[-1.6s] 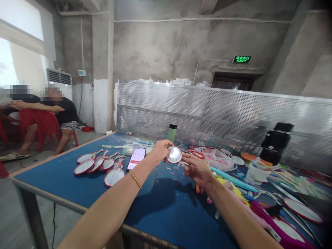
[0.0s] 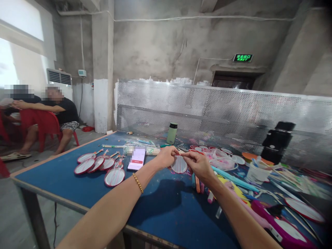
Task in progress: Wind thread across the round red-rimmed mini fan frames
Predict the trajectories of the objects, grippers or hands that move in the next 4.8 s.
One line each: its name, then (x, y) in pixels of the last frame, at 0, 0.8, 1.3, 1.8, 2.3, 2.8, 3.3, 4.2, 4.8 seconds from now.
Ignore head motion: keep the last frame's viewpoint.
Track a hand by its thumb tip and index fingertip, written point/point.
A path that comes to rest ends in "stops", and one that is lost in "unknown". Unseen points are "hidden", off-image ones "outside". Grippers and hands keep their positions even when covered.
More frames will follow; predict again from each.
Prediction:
left hand: (173, 159)/(180, 156) (175, 158)/(180, 156) (176, 157)/(179, 156) (176, 159)/(179, 156) (176, 158)/(180, 153) (176, 158)/(180, 154) (176, 158)/(179, 153) (176, 158)/(179, 153) (179, 155)/(178, 158)

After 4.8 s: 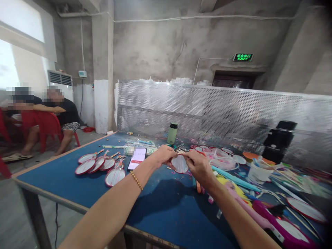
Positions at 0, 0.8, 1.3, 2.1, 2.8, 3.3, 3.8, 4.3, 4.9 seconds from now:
left hand: (180, 155)/(178, 158) (181, 153)/(180, 155) (181, 153)/(180, 155) (178, 155)/(181, 154) (176, 157)/(180, 154) (177, 156)/(183, 152) (177, 156)/(182, 155) stops

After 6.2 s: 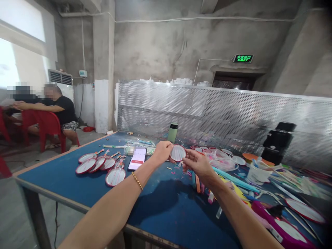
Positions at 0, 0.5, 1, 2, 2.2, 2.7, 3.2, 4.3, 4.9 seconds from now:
round red-rimmed mini fan frame: (178, 154) (178, 153) (177, 153) (180, 158) (180, 158) (180, 159) (183, 156) (179, 177) (178, 183)
left hand: (177, 146)/(176, 148) (177, 147)/(176, 148) (178, 147)/(177, 148) (181, 152)/(180, 153) (182, 152)/(180, 153) (178, 150)/(179, 156) (188, 163)/(186, 160) (179, 171)/(176, 174) (178, 177)/(176, 178)
right hand: (181, 158)/(179, 151) (180, 159)/(180, 152) (179, 159)/(178, 152) (184, 155)/(189, 165) (184, 155)/(191, 165) (182, 155)/(189, 165) (187, 154)/(193, 164) (184, 179)/(189, 184) (180, 172)/(185, 178)

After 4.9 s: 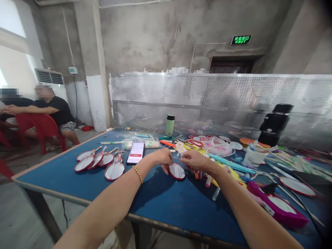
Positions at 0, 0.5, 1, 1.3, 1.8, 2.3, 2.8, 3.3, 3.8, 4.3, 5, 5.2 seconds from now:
left hand: (177, 166)/(174, 167) (176, 169)/(173, 168) (173, 168)/(169, 168) (174, 169)/(170, 169) (174, 169)/(170, 169) (173, 142)/(173, 149) (174, 134)/(174, 140) (171, 136)/(172, 141) (183, 150)/(181, 146) (185, 151)/(184, 146) (189, 151)/(187, 147) (192, 151)/(190, 148)
right hand: (178, 161)/(183, 166) (177, 181)/(169, 160) (178, 183)/(168, 160) (178, 182)/(168, 161) (177, 184)/(166, 162) (210, 130)/(207, 131) (217, 154)/(213, 155) (208, 142)/(204, 144) (210, 146)/(206, 147) stops

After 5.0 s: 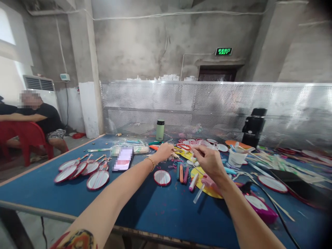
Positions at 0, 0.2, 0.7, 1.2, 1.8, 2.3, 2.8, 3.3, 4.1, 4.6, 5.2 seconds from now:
flat wooden craft stick: (175, 155) (175, 150) (169, 162) (156, 152) (161, 154) (122, 162) (142, 171) (177, 186) (178, 173) stops
left hand: (176, 154)/(175, 150) (178, 154)/(177, 151) (171, 166)/(168, 166) (158, 155)/(156, 158) (158, 158)/(160, 159) (122, 164)/(121, 163) (120, 159)/(120, 159) (170, 184)/(176, 183) (177, 172)/(173, 173) (174, 177)/(178, 173) (181, 179)/(180, 173)
right hand: (193, 149)/(191, 151) (193, 149)/(191, 151) (189, 153)/(188, 156) (188, 155)/(188, 159) (185, 157)/(185, 159) (184, 156)/(183, 158) (185, 156)/(185, 158) (186, 157)/(186, 157) (187, 158)/(187, 157) unknown

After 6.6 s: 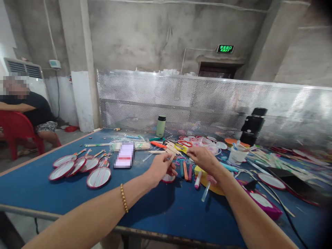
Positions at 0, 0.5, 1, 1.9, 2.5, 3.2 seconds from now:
teal pen-shaped tool: (182, 169) (182, 169) (182, 169) hidden hidden (196, 144)
right hand: (190, 154)/(190, 159) (191, 158)/(191, 163) (192, 159)/(189, 163) (185, 168)/(181, 175) (184, 162)/(180, 165) (191, 143)/(189, 141)

